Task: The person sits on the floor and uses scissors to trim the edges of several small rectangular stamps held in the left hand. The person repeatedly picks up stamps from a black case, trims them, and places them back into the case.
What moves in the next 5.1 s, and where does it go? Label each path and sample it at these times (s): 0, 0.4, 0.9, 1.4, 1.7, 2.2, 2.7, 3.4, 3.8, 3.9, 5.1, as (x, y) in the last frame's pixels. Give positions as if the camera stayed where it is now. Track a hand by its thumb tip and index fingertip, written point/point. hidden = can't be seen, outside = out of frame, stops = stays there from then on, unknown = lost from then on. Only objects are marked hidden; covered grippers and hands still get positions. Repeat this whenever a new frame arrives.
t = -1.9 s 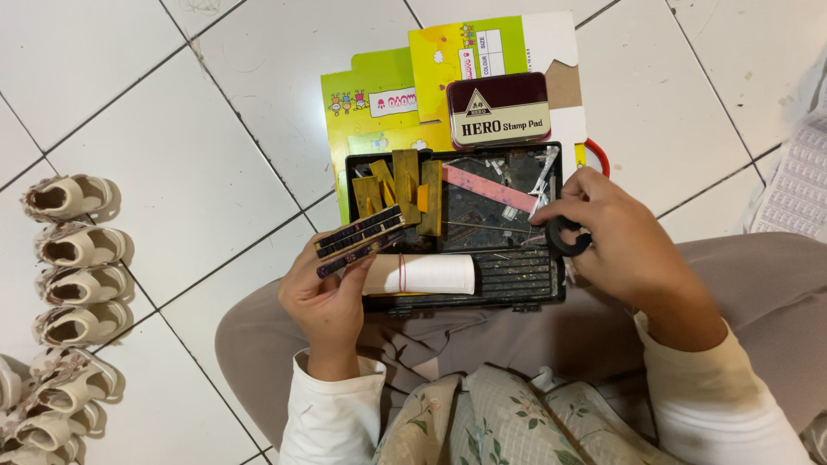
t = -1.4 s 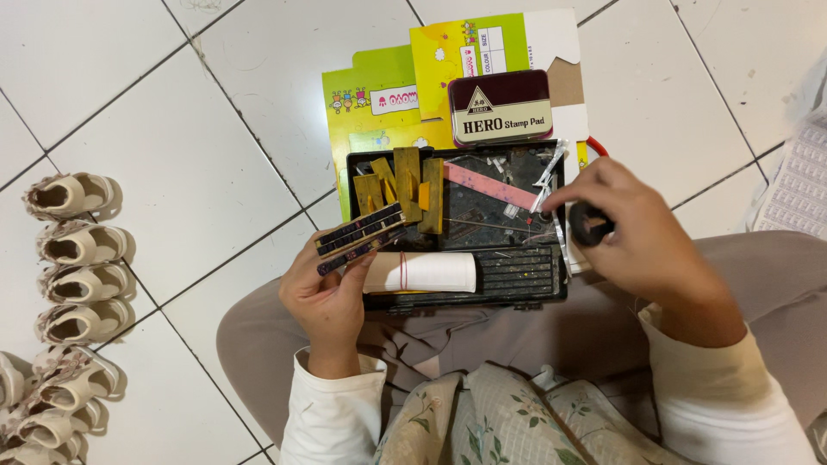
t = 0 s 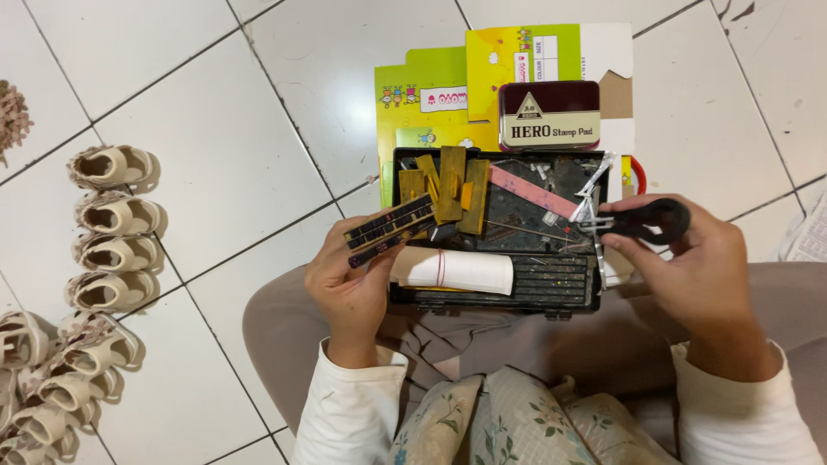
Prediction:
black-handled tweezer snips: (638, 222) (647, 213) (443, 182) (450, 154) (593, 185) (583, 260) (642, 218) (611, 239) (612, 240) (613, 240) (687, 315)
bunch of yellow rubber type stamps: (390, 230) (379, 219) (380, 207) (389, 213) (461, 263) (515, 313) (489, 300) (465, 274) (465, 274) (464, 275) (531, 331)
single yellow rubber type stamp: (429, 178) (429, 178) (460, 182) (494, 186) (516, 188) (510, 274) (481, 276) (461, 248) (460, 248) (460, 249) (527, 308)
left hand: (403, 237)/(393, 222) (392, 230)/(381, 216) (390, 223)/(379, 208) (399, 228)/(388, 212) (461, 269)/(454, 250) (514, 321)/(509, 299) (479, 305)/(477, 287) (472, 280)/(459, 264) (470, 281)/(460, 264) (471, 281)/(460, 263) (500, 335)/(518, 320)
right hand: (611, 242)/(619, 212) (602, 228)/(616, 203) (441, 190)/(441, 174) (450, 175)/(461, 164) (529, 195)/(540, 178) (523, 270)/(526, 258) (609, 233)/(630, 205) (588, 248)/(614, 215) (588, 247)/(613, 216) (589, 248)/(614, 216) (633, 316)/(683, 272)

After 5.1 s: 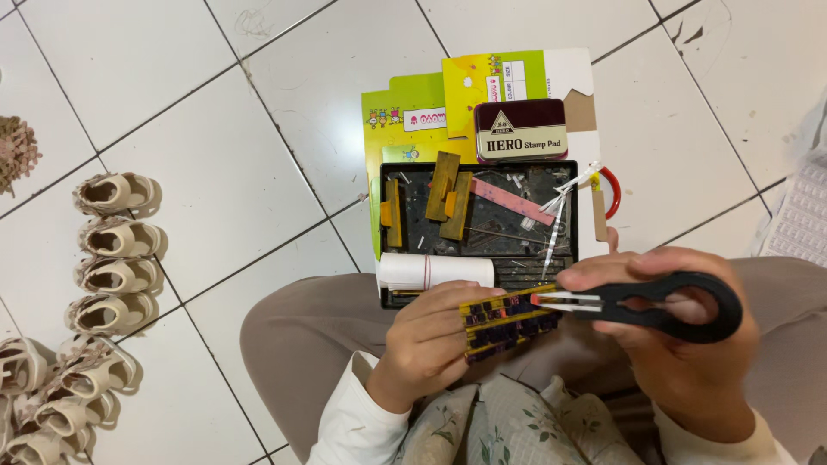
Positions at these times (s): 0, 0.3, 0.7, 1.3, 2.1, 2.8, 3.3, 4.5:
black-handled tweezer snips: (650, 306) (613, 321) (602, 331) (733, 237) (621, 221) (618, 221) (570, 198) (662, 162)
bunch of yellow rubber type stamps: (512, 331) (508, 337) (504, 340) (500, 319) (384, 255) (385, 258) (386, 260) (393, 260)
single yellow rubber type stamp: (504, 306) (498, 314) (495, 316) (494, 296) (378, 230) (378, 232) (379, 235) (387, 235)
knotted white tie strip: (563, 199) (563, 199) (563, 199) (563, 199) (575, 232) (541, 229) (541, 229) (532, 230)
left hand: (484, 337)/(499, 321) (496, 341)/(497, 329) (500, 339)/(500, 324) (476, 325)/(477, 309) (399, 260)/(386, 247) (399, 264)/(386, 251) (400, 264)/(387, 253) (406, 266)/(395, 254)
right hand: (604, 311)/(643, 266) (567, 325)/(600, 277) (564, 333)/(592, 282) (692, 241)/(718, 201) (588, 211)/(586, 199) (587, 206)/(584, 196) (564, 200)/(567, 188) (696, 153)/(675, 132)

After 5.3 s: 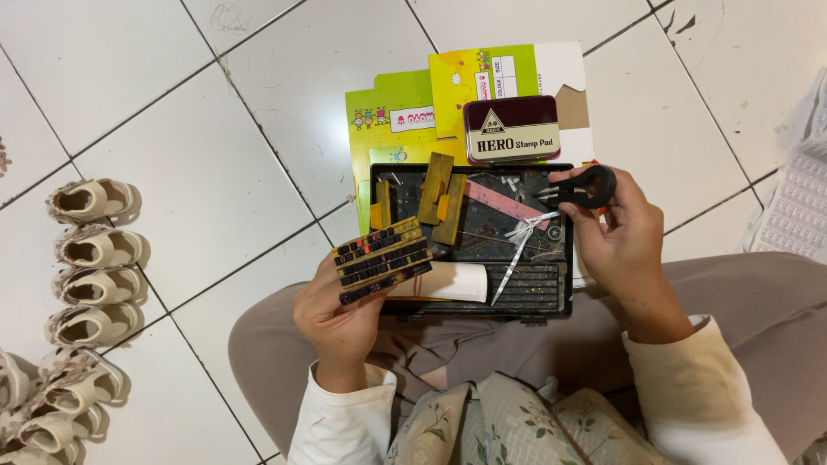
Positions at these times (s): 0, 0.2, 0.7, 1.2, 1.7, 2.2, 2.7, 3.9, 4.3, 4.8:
black-handled tweezer snips: (583, 189) (582, 188) (583, 185) (664, 303) (604, 353) (595, 361) (590, 369) (569, 407) (568, 386) (579, 341)
bunch of yellow rubber type stamps: (384, 267) (385, 268) (385, 268) (475, 308) (521, 359) (527, 395) (526, 394) (521, 382) (521, 378) (524, 374)
single yellow rubber type stamp: (377, 240) (378, 242) (378, 242) (469, 281) (504, 323) (514, 348) (513, 347) (506, 332) (503, 325) (502, 326)
left hand: (402, 271)/(387, 261) (401, 273)/(387, 261) (402, 272)/(387, 261) (466, 319)/(467, 298) (506, 368)/(508, 352) (510, 406)/(494, 386) (511, 409)/(501, 389) (509, 402)/(502, 381) (502, 389)/(504, 372) (499, 384)/(511, 369)
right hand: (565, 201)/(576, 174) (563, 202)/(573, 174) (564, 198)/(574, 175) (619, 291)/(630, 271) (559, 356)/(566, 321) (570, 371)/(560, 341) (559, 385)/(547, 348) (557, 387)/(527, 355) (550, 372)/(521, 343) (556, 361)/(543, 339)

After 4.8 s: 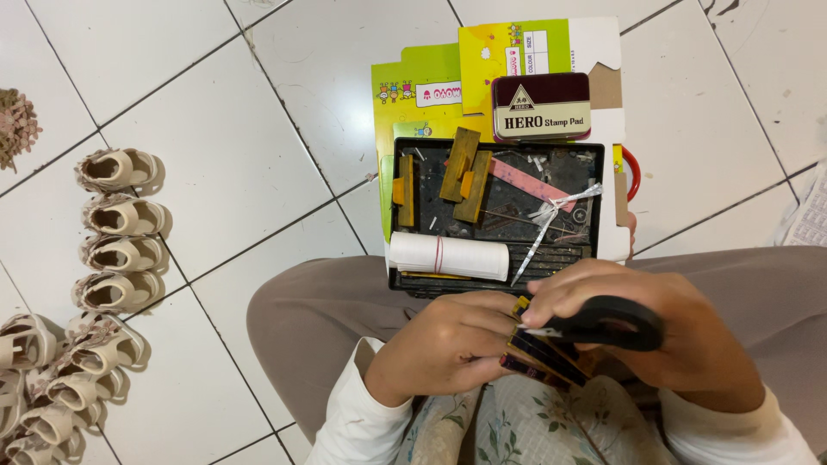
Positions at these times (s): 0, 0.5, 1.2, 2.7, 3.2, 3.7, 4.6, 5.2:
black-handled tweezer snips: (603, 324) (676, 169) (600, 210) (548, 237) (510, 196) (504, 206) (594, 218) (546, 124)
bunch of yellow rubber type stamps: (543, 357) (393, 264) (360, 237) (360, 229) (365, 224) stops
single yellow rubber type stamp: (522, 307) (388, 234) (350, 208) (350, 201) (352, 197) stops
pair of yellow stamp holders: (465, 176) (465, 176) (465, 176) (465, 176) (462, 174) (458, 174) (541, 186) (505, 174)
left hand: (517, 365)/(530, 350) (411, 266)/(399, 257) (375, 243)/(363, 233) (375, 238)/(362, 228) (380, 237)/(369, 223) stops
right hand: (578, 343)/(566, 320) (648, 183)/(655, 157) (571, 198)/(579, 177) (550, 232)/(521, 198) (527, 195)/(476, 161) (522, 188)/(476, 168) (580, 204)/(564, 179) (505, 153)/(514, 128)

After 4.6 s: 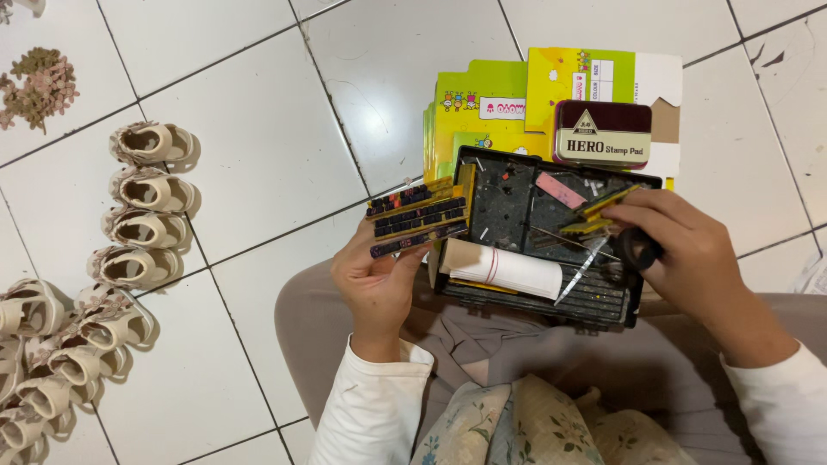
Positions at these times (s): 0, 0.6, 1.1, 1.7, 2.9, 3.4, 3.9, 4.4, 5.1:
black-handled tweezer snips: (634, 248) (606, 152) (536, 151) (545, 143) (688, 232) (659, 291) (667, 304) (642, 317) (622, 292)
bunch of yellow rubber type stamps: (419, 225) (415, 227) (416, 228) (418, 228) (494, 282) (504, 304) (529, 362) (534, 378) (540, 395)
single yellow rubber type stamp: (408, 196) (407, 198) (407, 199) (408, 198) (489, 253) (506, 272) (532, 336) (541, 352) (548, 369)
left hand: (430, 240)/(421, 225) (429, 239)/(422, 226) (430, 242)/(421, 228) (430, 241)/(422, 228) (483, 291)/(484, 272) (494, 315)/(499, 298) (508, 367)/(515, 352) (508, 381)/(515, 367) (516, 406)/(511, 390)
right hand: (621, 233)/(610, 207) (562, 175)/(572, 152) (513, 178)/(521, 153) (521, 171)/(524, 147) (617, 272)/(637, 218) (590, 324)/(606, 278) (616, 354)/(598, 303) (603, 365)/(592, 306) (610, 358)/(589, 301)

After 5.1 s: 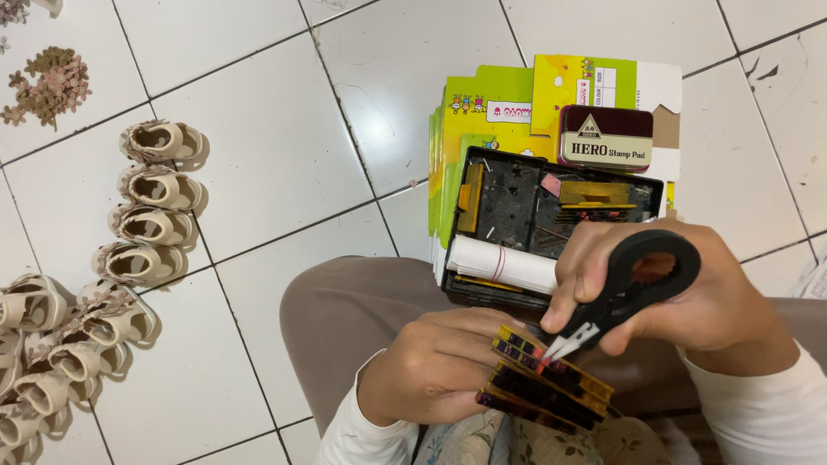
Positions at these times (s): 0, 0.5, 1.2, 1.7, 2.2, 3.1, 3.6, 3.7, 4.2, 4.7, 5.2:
black-handled tweezer snips: (627, 287) (633, 300) (776, 237) (725, 275) (654, 277) (666, 271) (703, 337) (691, 332) (667, 316) (677, 299) (710, 206)
bunch of yellow rubber type stamps: (545, 390) (545, 383) (532, 356) (467, 270) (464, 268) (473, 275) (546, 333) (546, 333) (538, 331) (527, 330) (361, 249)
single yellow rubber type stamp: (553, 364) (552, 357) (535, 330) (468, 243) (463, 241) (471, 248) (535, 308) (534, 309) (530, 304) (516, 303) (351, 220)
left hand: (521, 400)/(516, 385) (520, 391)/(524, 376) (522, 360)/(521, 343) (479, 283)/(473, 267) (477, 280)/(471, 264) (485, 286)/(481, 269) (525, 335)/(530, 318) (522, 336)/(530, 321) (512, 331)/(528, 312) (509, 333)/(511, 314) (378, 262)/(360, 242)
right hand: (615, 350)/(594, 296) (602, 361)/(589, 311) (693, 274)/(719, 209) (683, 279)/(752, 248) (632, 284)/(670, 247) (636, 281)/(684, 246) (650, 318)/(757, 305) (643, 313)/(742, 302) (613, 312)/(703, 282) (620, 300)/(714, 257) (668, 209)/(686, 179)

